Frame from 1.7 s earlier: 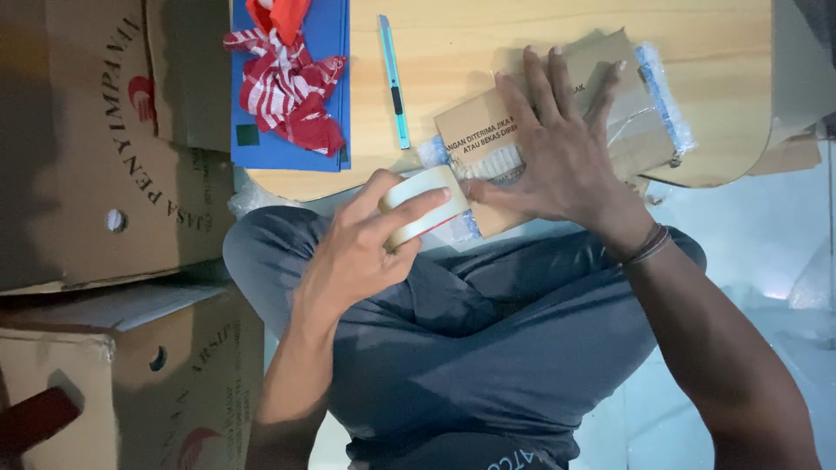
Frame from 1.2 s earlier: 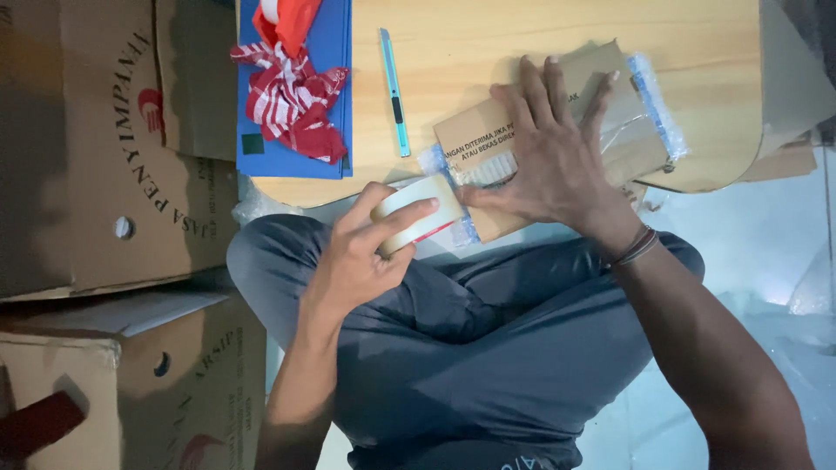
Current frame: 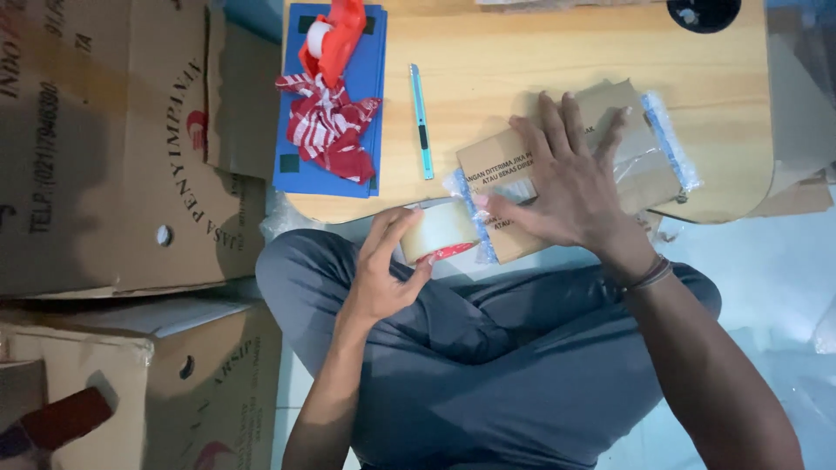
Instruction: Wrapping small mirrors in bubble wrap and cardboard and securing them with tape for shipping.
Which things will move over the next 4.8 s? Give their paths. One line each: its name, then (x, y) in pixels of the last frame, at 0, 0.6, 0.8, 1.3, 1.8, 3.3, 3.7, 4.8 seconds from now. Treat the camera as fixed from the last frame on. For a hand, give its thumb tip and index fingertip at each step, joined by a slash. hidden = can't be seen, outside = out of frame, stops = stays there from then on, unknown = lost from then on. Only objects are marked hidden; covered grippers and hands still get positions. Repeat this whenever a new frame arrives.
roll of clear packing tape: (438, 231) (454, 243) (454, 243) (454, 243) (454, 243) (454, 243) (454, 243) (517, 261)
cardboard-wrapped mirror package: (570, 170) (572, 171) (566, 173) (577, 176) (569, 171) (572, 171) (575, 138) (563, 122)
left hand: (427, 260)/(420, 212) (445, 152)/(431, 132) (493, 156)/(502, 137) (515, 136)/(522, 142) (445, 117)/(449, 119) (398, 195)/(372, 222) (458, 256)/(453, 232) (549, 214)/(549, 186)
right hand: (483, 206)/(521, 120) (542, 138)/(539, 113) (545, 150)/(527, 137) (547, 162)/(525, 137) (530, 177)/(533, 129) (533, 178)/(537, 130) (533, 145)/(539, 123) (515, 255)/(511, 249)

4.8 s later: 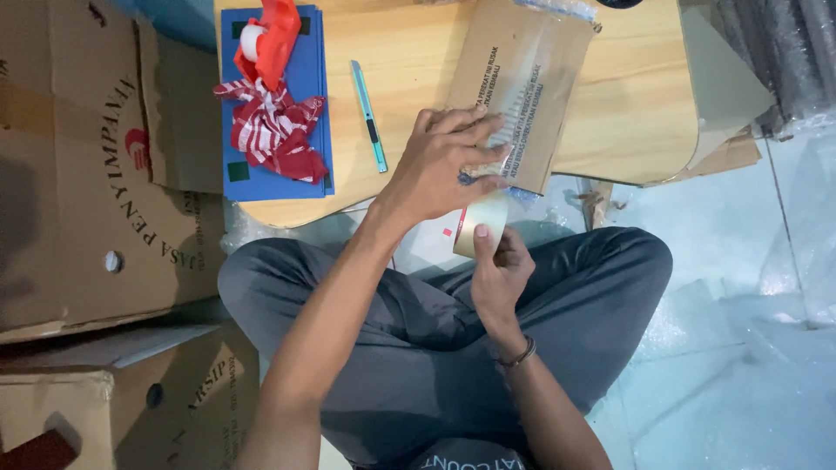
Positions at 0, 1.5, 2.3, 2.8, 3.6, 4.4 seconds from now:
roll of clear packing tape: (481, 228) (476, 237) (469, 241) (477, 242) (478, 246) (473, 240)
cardboard-wrapped mirror package: (519, 94) (517, 100) (521, 116) stops
turquoise utility knife: (368, 116) (368, 116) (368, 116) (410, 101) (490, 243) (422, 239)
left hand: (512, 184)/(510, 158) (506, 185)/(508, 161) (403, 114)/(366, 80) (376, 138)/(377, 108) (439, 254)/(453, 236) (381, 259)/(389, 242)
right hand: (485, 229)/(481, 224) (494, 216)/(486, 250) (482, 225)/(477, 258) (478, 227)/(473, 251) stops

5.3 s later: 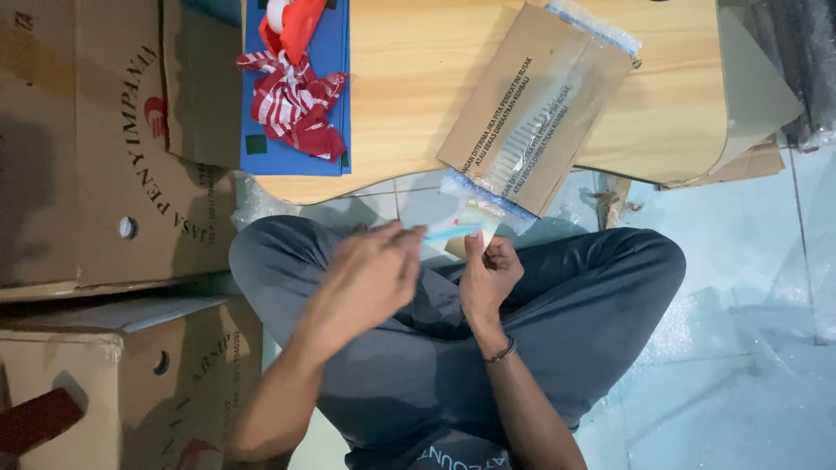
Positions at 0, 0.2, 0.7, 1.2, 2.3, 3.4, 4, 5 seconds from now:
roll of clear packing tape: (470, 234) (471, 235) (467, 234) (466, 245) (458, 258) (468, 281) (411, 235) (414, 111)
cardboard-wrapped mirror package: (537, 111) (537, 111) (537, 111) (531, 114) (553, 88) (538, 80) (538, 80) (540, 94)
turquoise utility knife: (444, 234) (463, 228) (393, 210) (437, 218) (558, 101) (401, 152) (347, 166) (336, 30)
left hand: (408, 247)/(418, 239) (434, 244)/(447, 225) (367, 226)/(381, 211) (407, 227)/(425, 211) (548, 139)/(532, 81) (415, 180)/(414, 168) (407, 217)/(405, 179) (399, 93)/(389, 61)
right hand: (477, 229)/(471, 247) (478, 229)/(472, 244) (471, 230)/(468, 248) (474, 234)/(468, 254) (459, 258)/(463, 280) (475, 300)/(476, 311) (511, 240)/(485, 207) (574, 61)/outside

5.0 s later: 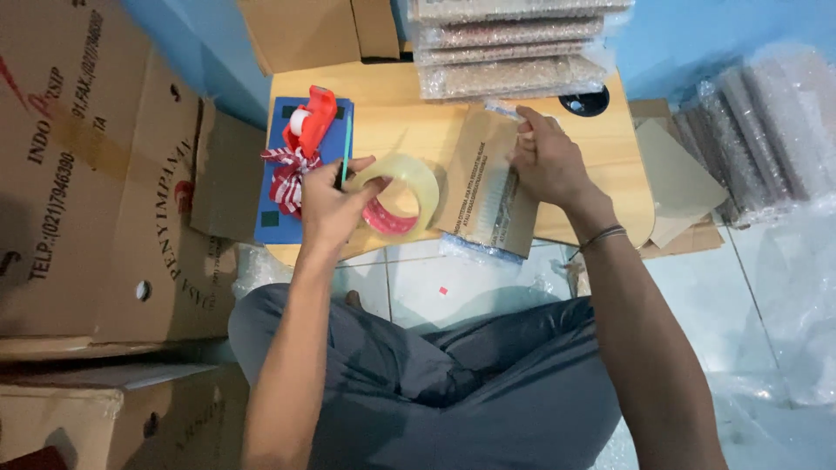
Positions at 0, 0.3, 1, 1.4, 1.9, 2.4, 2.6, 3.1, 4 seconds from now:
roll of clear packing tape: (396, 198) (404, 175) (406, 159) stops
turquoise utility knife: (347, 150) (378, 129) (378, 120) (466, 182) (433, 221) (435, 243) (431, 245) (424, 249) (484, 190)
left hand: (383, 186)/(374, 163) (388, 161)/(372, 170) (395, 145)/(359, 126) (470, 195)/(459, 187) (443, 224)/(453, 222) (438, 244)/(452, 246) (437, 246)/(451, 247) (426, 254)/(442, 253) (484, 208)/(460, 181)
right hand: (516, 157)/(521, 111) (519, 179)/(512, 134) (494, 216)/(511, 141) (499, 205)/(519, 145) (497, 200)/(501, 155) (481, 204)/(501, 150) (476, 221)/(503, 148) (527, 191)/(514, 149) (522, 190)/(542, 131)

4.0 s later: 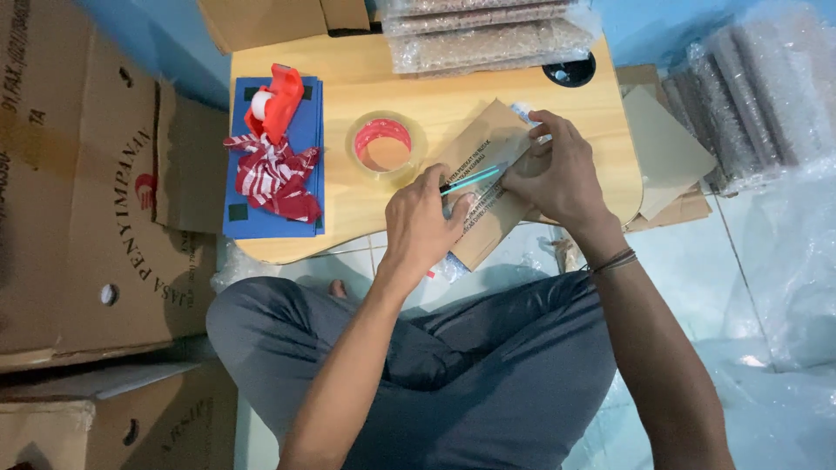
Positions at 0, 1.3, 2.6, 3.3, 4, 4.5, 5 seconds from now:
turquoise utility knife: (470, 180) (336, 125) (347, 121) stops
left hand: (470, 200)/(445, 171) (334, 163)/(323, 129) (494, 246)/(486, 191) (499, 261)/(480, 194) (496, 254)/(483, 196) (490, 256)/(488, 197) (470, 256)/(483, 198)
right hand: (510, 179)/(531, 116) (516, 183)/(548, 124) (512, 180)/(542, 132) (545, 135)/(559, 128) (542, 166)/(556, 128) (571, 156)/(568, 132) (512, 183)/(514, 144)

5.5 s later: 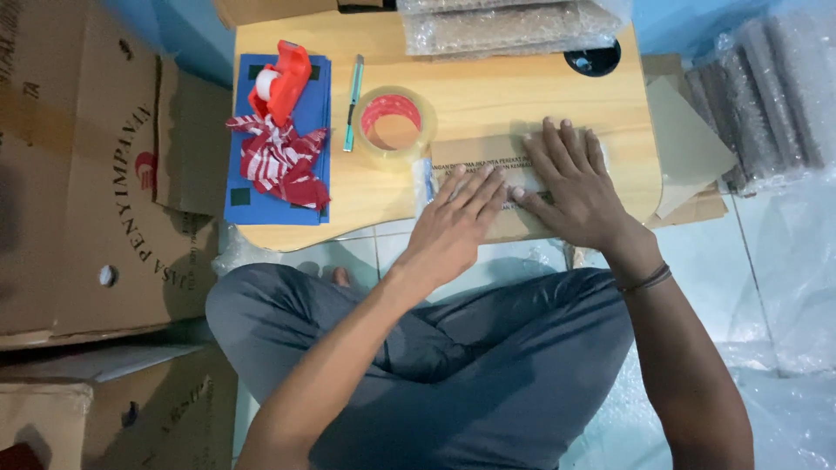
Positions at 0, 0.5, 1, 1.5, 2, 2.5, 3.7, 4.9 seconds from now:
cardboard-wrapped mirror package: (515, 187) (515, 187) (514, 187) (519, 189) (511, 196) (523, 221) (567, 207) (567, 207)
clear bubble wrap sheet: (790, 415) (790, 415) (790, 415) (790, 415) (790, 415) (790, 415) (790, 415) outside
left hand: (474, 223)/(505, 184) (491, 233)/(525, 183) (501, 219)/(534, 172) (483, 224)/(508, 176) (473, 230)/(502, 184) (467, 244)/(492, 217) outside/(677, 445) (690, 428)/(687, 383)
right hand: (514, 194)/(528, 140) (554, 160)/(529, 137) (561, 162)/(527, 136) (581, 156)/(535, 137) (522, 249)/(531, 198) (560, 263)/(558, 232) outside outside

